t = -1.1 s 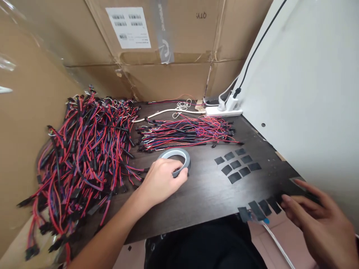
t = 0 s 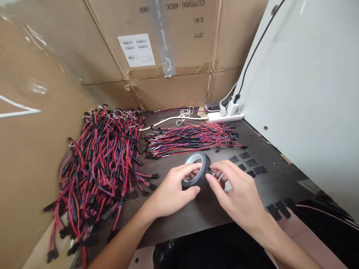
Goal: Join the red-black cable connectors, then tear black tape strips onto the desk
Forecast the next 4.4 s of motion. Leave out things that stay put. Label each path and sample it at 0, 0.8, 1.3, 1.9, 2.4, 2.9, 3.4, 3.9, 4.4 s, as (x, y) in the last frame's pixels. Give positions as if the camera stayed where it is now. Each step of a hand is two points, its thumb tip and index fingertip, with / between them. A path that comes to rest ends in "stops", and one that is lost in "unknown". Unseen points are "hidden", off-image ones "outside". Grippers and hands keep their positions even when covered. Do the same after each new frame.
black tape roll: (196, 170) (191, 168) (184, 168) (187, 169) (177, 164) (183, 169) (184, 168) (193, 168) (195, 169)
left hand: (199, 186)/(209, 168) (201, 180)/(202, 171) (197, 177)/(202, 178) (195, 180)/(202, 168) (186, 170)/(180, 172) (191, 175)/(187, 178) (192, 176)/(188, 180) (196, 185)/(196, 176) (200, 186)/(199, 179)
right hand: (211, 173)/(207, 172) (217, 192)/(210, 200) (213, 184)/(216, 175) (205, 175)/(205, 183) (206, 225)/(197, 235) (295, 198)/(314, 184) (293, 195)/(309, 200) (258, 194)/(257, 187) (211, 175)/(210, 184)

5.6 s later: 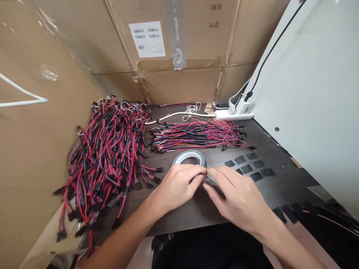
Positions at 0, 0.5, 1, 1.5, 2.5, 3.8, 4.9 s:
black tape roll: (190, 163) (190, 166) (181, 160) (185, 162) (192, 164) (191, 160) (187, 164)
left hand: (203, 174)/(208, 177) (199, 173)/(191, 174) (190, 166)/(179, 174) (194, 169)/(185, 176) (198, 178)/(191, 173) (198, 168)/(203, 167) (196, 170)/(195, 169)
right hand: (209, 183)/(208, 178) (209, 175)/(205, 181) (204, 227)/(197, 237) (320, 198)/(335, 192) (293, 185)/(298, 181) (218, 177)/(212, 165) (205, 171)/(201, 176)

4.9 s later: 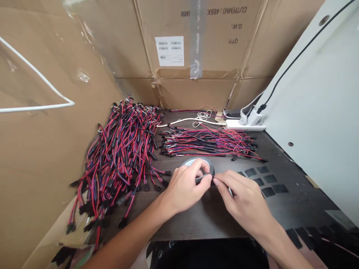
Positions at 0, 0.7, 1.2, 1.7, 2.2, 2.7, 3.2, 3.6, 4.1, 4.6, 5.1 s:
black tape roll: (198, 170) (197, 165) (197, 167) (207, 169) (206, 170) (209, 171) (197, 169) (196, 170) (194, 171) (196, 173) (190, 166)
left hand: (208, 176)/(206, 175) (205, 170)/(194, 174) (206, 173)/(196, 175) (207, 186)/(209, 177) (209, 185)/(210, 177) (210, 185)/(219, 174) (206, 179)/(215, 181) (210, 182)/(218, 177) (207, 176)/(204, 183) (204, 176)/(195, 187) (200, 173)/(194, 184)
right hand: (218, 178)/(213, 184) (243, 218)/(230, 192) (243, 239)/(216, 225) (223, 182)/(218, 172) (220, 173)/(224, 177) (226, 192)/(225, 205) (227, 199)/(227, 181) (222, 181)/(214, 179) (219, 180)/(213, 184) (219, 194)/(212, 206) (264, 222)/(234, 198)

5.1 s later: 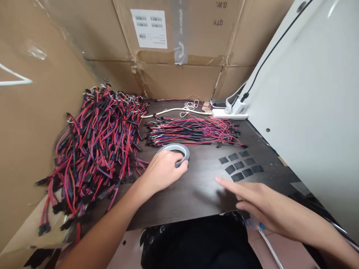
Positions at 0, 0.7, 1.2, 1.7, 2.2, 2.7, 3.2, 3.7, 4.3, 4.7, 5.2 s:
black tape roll: (174, 155) (174, 157) (189, 160) (192, 159) (183, 155) (181, 156) (183, 160) (184, 161) (176, 154) (175, 155) (186, 155)
left hand: (185, 162)/(179, 172) (186, 163)/(178, 172) (194, 178)/(203, 162) (195, 173)/(200, 171) (193, 166)/(201, 162) (192, 166)/(200, 159) (192, 168)/(193, 167) (192, 168)/(182, 172) (185, 160)/(175, 166) (186, 162)/(176, 168) (189, 170)/(190, 160)
right hand: (241, 199)/(216, 181) (238, 204)/(214, 196) (204, 166)/(205, 165) (206, 165)/(211, 171) (212, 171)/(209, 178) (202, 165)/(198, 170) (202, 168)/(198, 175) (203, 179)/(198, 189) (216, 205)/(183, 210) (208, 222)/(191, 217) (201, 162)/(200, 160)

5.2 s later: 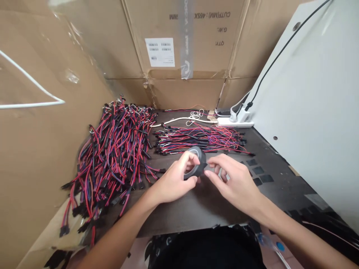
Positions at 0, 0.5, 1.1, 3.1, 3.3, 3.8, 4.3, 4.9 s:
left hand: (196, 178)/(198, 167) (199, 174)/(200, 164) (200, 169)/(202, 168) (193, 170)/(193, 165) (193, 171)/(195, 164) (193, 176)/(196, 161) (200, 176)/(200, 160) (198, 172)/(206, 174)
right hand: (209, 170)/(207, 168) (212, 176)/(206, 183) (211, 171)/(231, 143) unknown

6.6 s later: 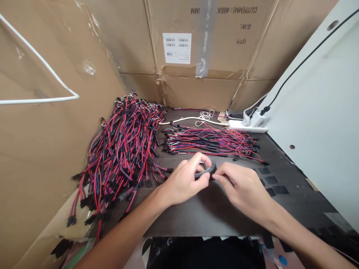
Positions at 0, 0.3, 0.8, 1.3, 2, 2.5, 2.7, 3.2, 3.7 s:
black tape roll: (202, 168) (187, 158) (192, 162) (189, 162) (201, 164) (204, 164) (207, 166) (193, 157) (193, 159)
left hand: (207, 176)/(209, 169) (198, 168)/(200, 165) (199, 169)/(203, 165) (198, 171)/(204, 165) (209, 182)/(209, 153) (209, 183)/(216, 157) (206, 179)/(214, 159) (201, 165)/(209, 169) (202, 167)/(211, 166)
right hand: (218, 172)/(220, 184) (206, 237)/(206, 257) (204, 234)/(180, 240) (198, 237)/(176, 225) (214, 173)/(208, 161) (222, 167)/(219, 175) (222, 172)/(218, 179) (244, 168)/(264, 139) (212, 171)/(207, 172)

